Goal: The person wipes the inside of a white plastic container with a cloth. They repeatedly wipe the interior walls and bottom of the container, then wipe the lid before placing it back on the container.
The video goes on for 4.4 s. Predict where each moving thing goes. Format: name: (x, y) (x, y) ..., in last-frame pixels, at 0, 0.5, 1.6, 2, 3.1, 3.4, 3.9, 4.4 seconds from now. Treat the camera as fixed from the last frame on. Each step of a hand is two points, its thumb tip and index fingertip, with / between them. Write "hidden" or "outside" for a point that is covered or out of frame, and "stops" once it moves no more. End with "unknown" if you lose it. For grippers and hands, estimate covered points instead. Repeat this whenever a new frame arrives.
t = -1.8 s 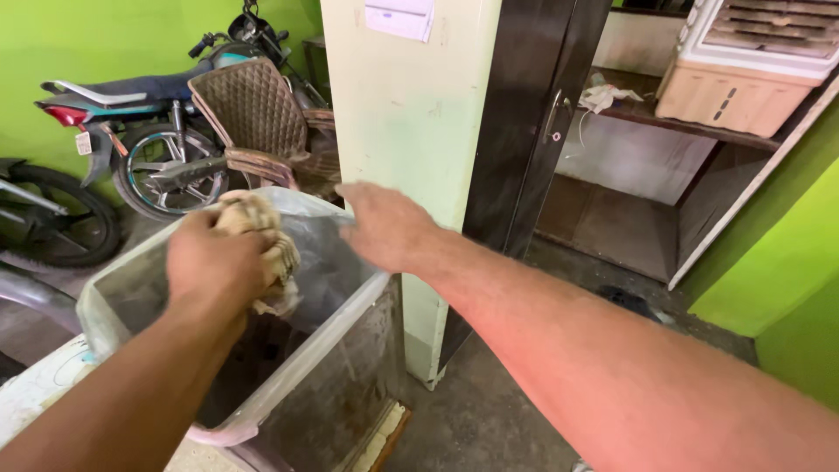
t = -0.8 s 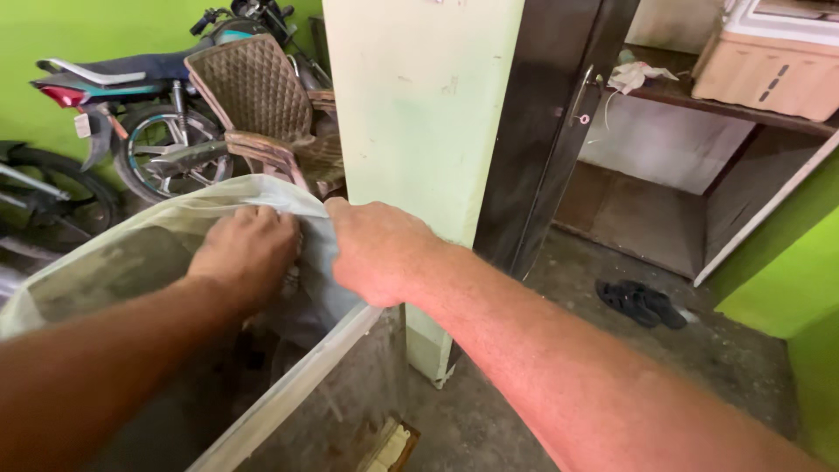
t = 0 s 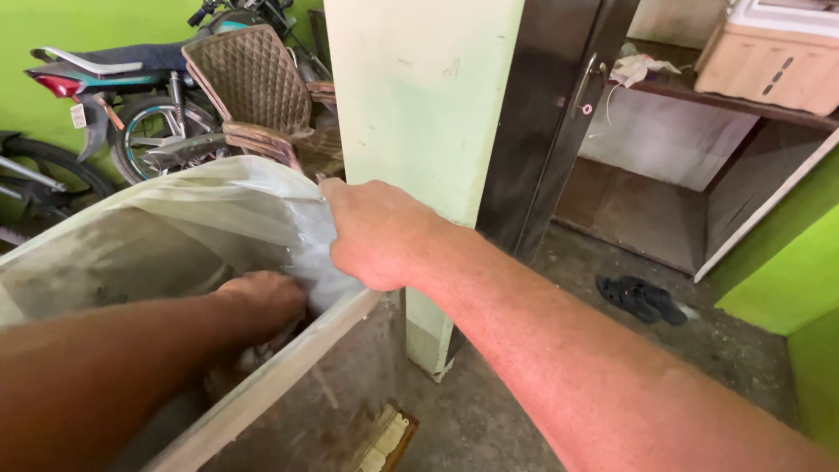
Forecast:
translucent plastic container with liner: (223, 334) (221, 346) (189, 341) (229, 345) (231, 335) (230, 331) (225, 338) (219, 337)
beige and white cloth: (256, 354) (242, 398) (164, 381) (197, 395) (206, 392) (210, 390) (217, 375) (231, 367)
left hand: (280, 331)/(285, 322) (310, 326)/(316, 312) (152, 356)/(178, 315) (188, 353)/(196, 321) (192, 350)/(202, 315) (194, 347)/(203, 312) (199, 338)/(208, 307) (211, 328)/(216, 305)
right hand: (355, 242)/(341, 206) (324, 266)/(332, 232) (239, 285)/(233, 300) (260, 257)/(267, 251) (241, 273)/(249, 266) (251, 299)/(274, 291) (244, 236)/(239, 226) (211, 216)/(205, 208)

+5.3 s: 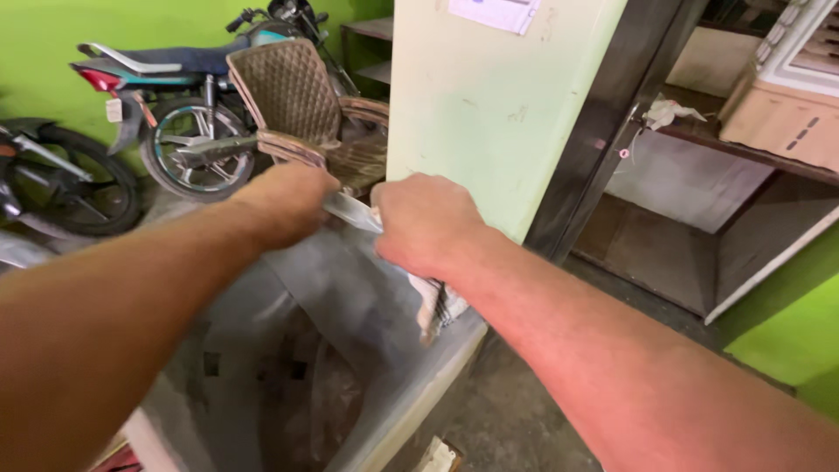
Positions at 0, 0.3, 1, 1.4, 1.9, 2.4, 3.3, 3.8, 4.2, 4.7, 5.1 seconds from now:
translucent plastic container with liner: (308, 354) (303, 350) (319, 355) (326, 358) (319, 355) (324, 349) (293, 348) (326, 356) (316, 379) (336, 396) (307, 404)
beige and white cloth: (433, 299) (435, 291) (454, 261) (457, 269) (454, 263) (451, 270) (455, 209) (459, 220) (457, 217) (458, 270) (438, 259)
left hand: (324, 223)/(327, 206) (330, 220)/(331, 212) (334, 208)/(330, 200) (335, 206)/(341, 200) (326, 212)/(309, 225) (311, 198)/(296, 218) (280, 212)/(294, 232) (305, 209)/(291, 218) (337, 302)/(333, 260) (364, 292)/(356, 291) (377, 308)/(357, 290)
right hand: (382, 243)/(389, 218) (355, 228)/(396, 224) (369, 217)/(387, 218) (370, 221)/(377, 229) (366, 224)/(366, 235) (348, 213)/(368, 215) (335, 221)/(369, 224) (343, 228)/(374, 226) (349, 226)/(371, 219) (367, 234)/(375, 236) (379, 208)/(379, 218)

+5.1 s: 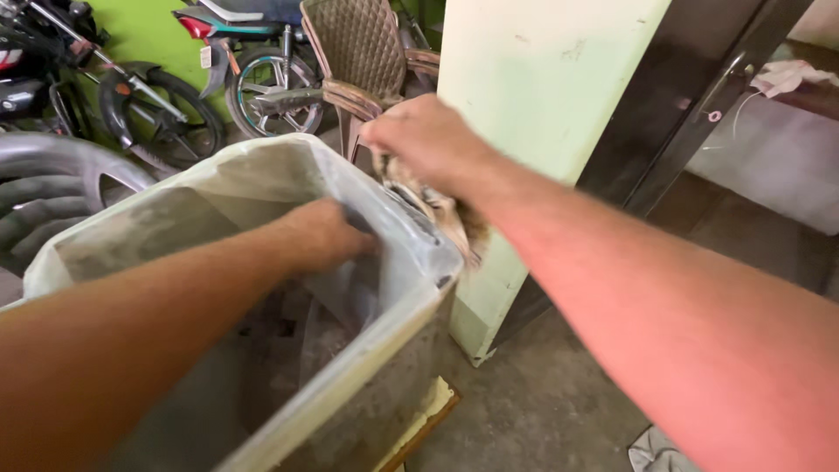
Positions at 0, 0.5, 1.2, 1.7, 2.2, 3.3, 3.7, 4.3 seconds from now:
translucent plastic container with liner: (269, 321) (233, 301) (159, 283) (193, 282) (255, 277) (250, 306) stops
beige and white cloth: (433, 203) (421, 162) (296, 207) (298, 219) (275, 249) (38, 236) (179, 220) (318, 233)
left hand: (371, 248)/(356, 230) (356, 194)/(364, 206) (312, 277)/(312, 280) (313, 305)/(283, 299) (271, 321)/(239, 313) (14, 234)/(93, 202) (181, 290)/(177, 229) (190, 310)/(196, 276)
right hand: (371, 142)/(375, 154) (418, 68)/(407, 86) (267, 191)/(271, 182) (279, 246)/(273, 189) (243, 258)/(266, 211) outside/(22, 199) (151, 230)/(171, 177) (301, 265)/(298, 191)

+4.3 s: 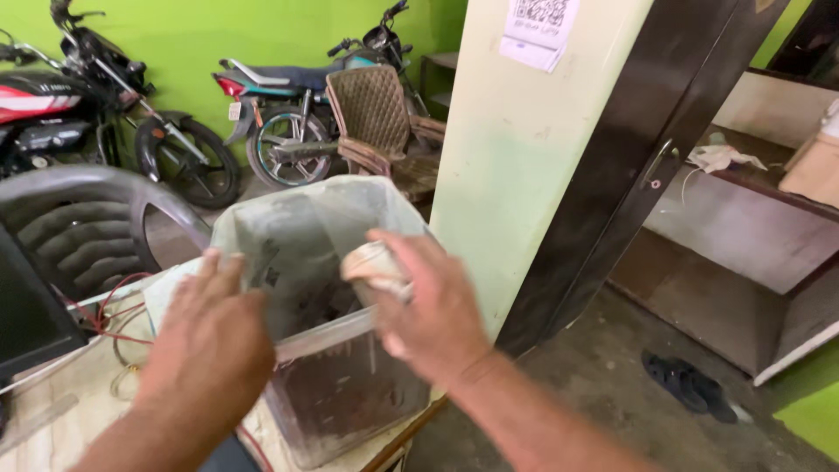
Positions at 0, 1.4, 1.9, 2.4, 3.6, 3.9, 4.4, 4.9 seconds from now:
translucent plastic container with liner: (334, 315) (304, 302) (289, 304) (268, 303) (271, 301) (264, 304) (266, 292) (262, 291)
beige and white cloth: (378, 271) (360, 253) (322, 248) (321, 252) (167, 230) (231, 195) (269, 197) (317, 210)
left hand: (265, 320)/(270, 295) (343, 314)/(314, 311) (362, 313)/(339, 319) (351, 313)/(319, 331) (230, 320)/(168, 271) (214, 282)/(175, 218) (240, 281)/(218, 203) (242, 275)/(220, 205)
right hand: (365, 292)/(366, 241) (364, 260)/(357, 220) (333, 243)/(318, 229) (332, 254)/(324, 224) (180, 238)/(156, 206) (242, 204)/(212, 182) (279, 206)/(272, 193) (316, 187)/(295, 179)

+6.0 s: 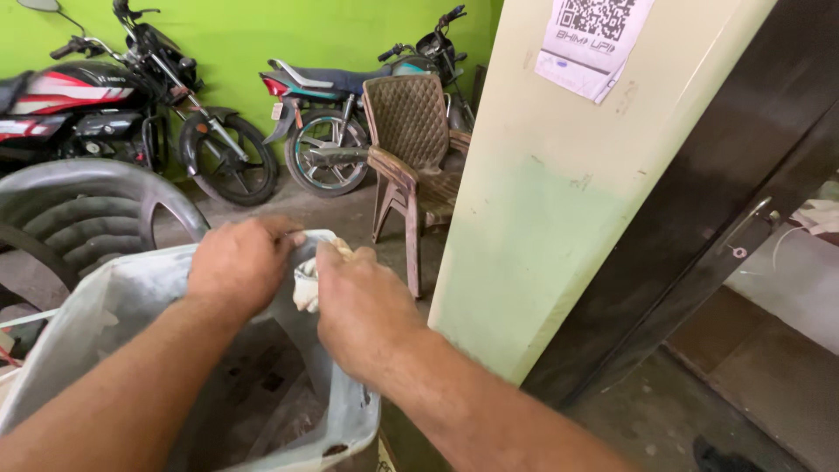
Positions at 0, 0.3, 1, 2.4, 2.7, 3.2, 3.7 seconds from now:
translucent plastic container with liner: (223, 374) (223, 376) (221, 379) (206, 404) (220, 394) (221, 402) (214, 448)
beige and white cloth: (312, 278) (300, 242) (309, 244) (340, 300) (352, 309) (352, 318) outside
left hand: (297, 238)/(292, 234) (288, 239)/(296, 232) (291, 236)/(290, 238) (328, 357)/(320, 365) (328, 346)/(322, 350) (329, 340)/(322, 344) (123, 389)/(121, 322)
right hand: (340, 302)/(335, 265) (318, 251)/(319, 217) (337, 261)/(336, 235) (347, 315)/(322, 279) (371, 328)/(331, 284) (370, 341)/(341, 308) outside/(205, 430)

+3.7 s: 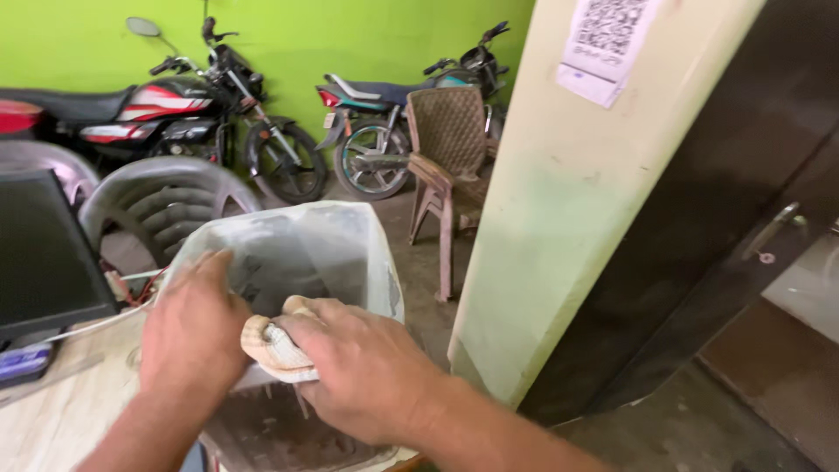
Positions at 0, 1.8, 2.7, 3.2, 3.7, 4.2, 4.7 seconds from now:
translucent plastic container with liner: (288, 334) (295, 330) (305, 329) (283, 340) (263, 376) outside hidden
beige and white cloth: (279, 346) (215, 426) (364, 285) (376, 283) (360, 290) (189, 327) hidden
left hand: (232, 288)/(233, 246) (163, 362)/(191, 371) (381, 338)/(366, 344) (373, 381)/(352, 342) (350, 439)/(334, 414) outside outside
right hand: (303, 371)/(289, 311) (182, 314)/(208, 283) (390, 289)/(381, 268) (364, 307)/(394, 249) (353, 303)/(373, 288) (173, 337)/(186, 305) unknown

